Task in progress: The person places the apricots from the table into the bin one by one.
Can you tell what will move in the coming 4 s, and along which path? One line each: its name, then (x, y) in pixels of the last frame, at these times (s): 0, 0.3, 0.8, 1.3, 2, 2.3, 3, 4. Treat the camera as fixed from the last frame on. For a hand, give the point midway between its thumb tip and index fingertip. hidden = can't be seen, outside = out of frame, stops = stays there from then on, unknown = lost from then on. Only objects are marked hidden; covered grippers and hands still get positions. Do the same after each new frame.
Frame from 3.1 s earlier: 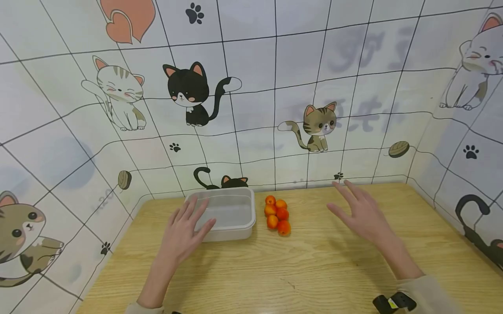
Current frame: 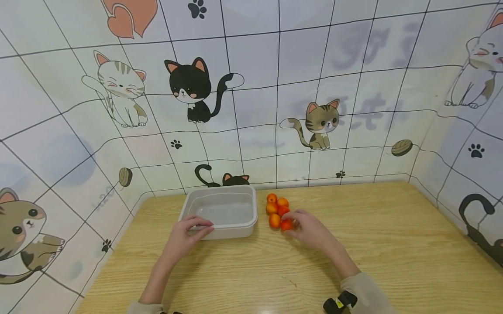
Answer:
red-orange apricot: (287, 224) (286, 220) (285, 214) (277, 209) (260, 207) (254, 208) (245, 219) (245, 219)
right hand: (286, 228) (287, 222) (284, 216) (276, 210) (260, 208) (254, 210) (246, 213) (259, 210)

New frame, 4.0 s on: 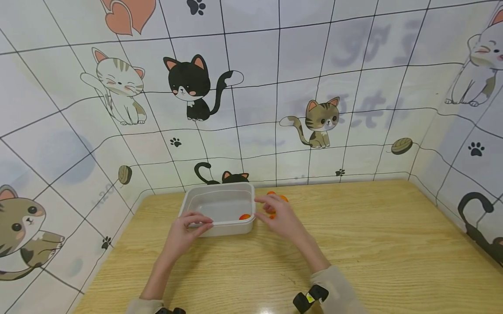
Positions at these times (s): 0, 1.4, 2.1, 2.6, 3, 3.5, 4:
orange apricot: (274, 220) (274, 220) (275, 221) (274, 218) (274, 209) (266, 201) (256, 201)
right hand: (258, 209) (275, 217) (275, 223) (274, 219) (275, 211) (266, 203) (259, 202)

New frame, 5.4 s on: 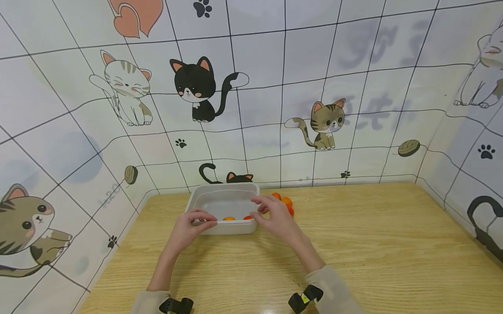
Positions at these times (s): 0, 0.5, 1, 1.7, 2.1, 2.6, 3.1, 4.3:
red-orange apricot: (290, 211) (290, 211) (290, 211) (290, 211) (290, 211) (288, 211) (288, 210) (280, 200)
right hand: (254, 209) (263, 207) (275, 202) (285, 203) (287, 206) (288, 211) (290, 211) (280, 202)

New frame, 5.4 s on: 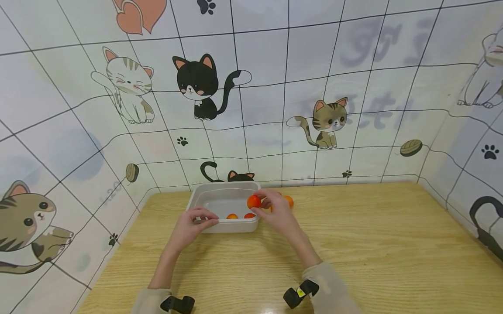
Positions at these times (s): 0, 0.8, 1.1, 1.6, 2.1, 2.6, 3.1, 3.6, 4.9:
red-orange apricot: (254, 202) (210, 212) (210, 212) hidden hidden hidden hidden hidden hidden
right hand: (256, 203) (258, 205) (262, 203) (272, 197) (279, 194) (286, 195) (288, 199) stops

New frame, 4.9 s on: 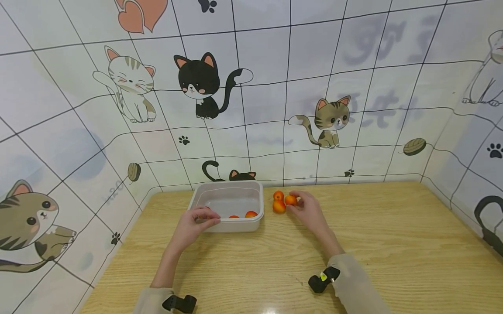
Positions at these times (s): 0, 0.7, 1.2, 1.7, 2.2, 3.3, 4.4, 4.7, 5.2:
orange apricot: (291, 200) (280, 195) (267, 195) (253, 200) (219, 211) stops
right hand: (292, 201) (280, 196) (267, 198) (255, 202) (255, 202) (273, 193) (279, 205) stops

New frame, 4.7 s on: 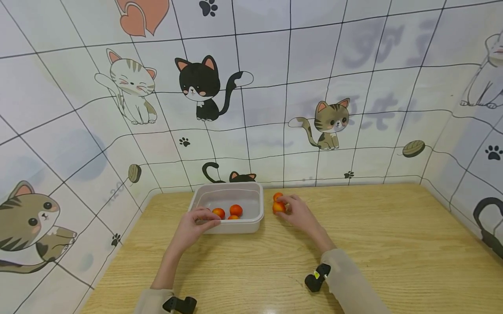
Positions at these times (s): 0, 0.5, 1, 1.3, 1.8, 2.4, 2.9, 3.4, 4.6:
yellow-orange apricot: (279, 208) (279, 207) (279, 201) (276, 199) (267, 198) (253, 201) (251, 211) stops
right hand: (280, 208) (280, 208) (280, 201) (277, 199) (268, 199) (254, 203) (253, 202) (259, 197) (279, 189)

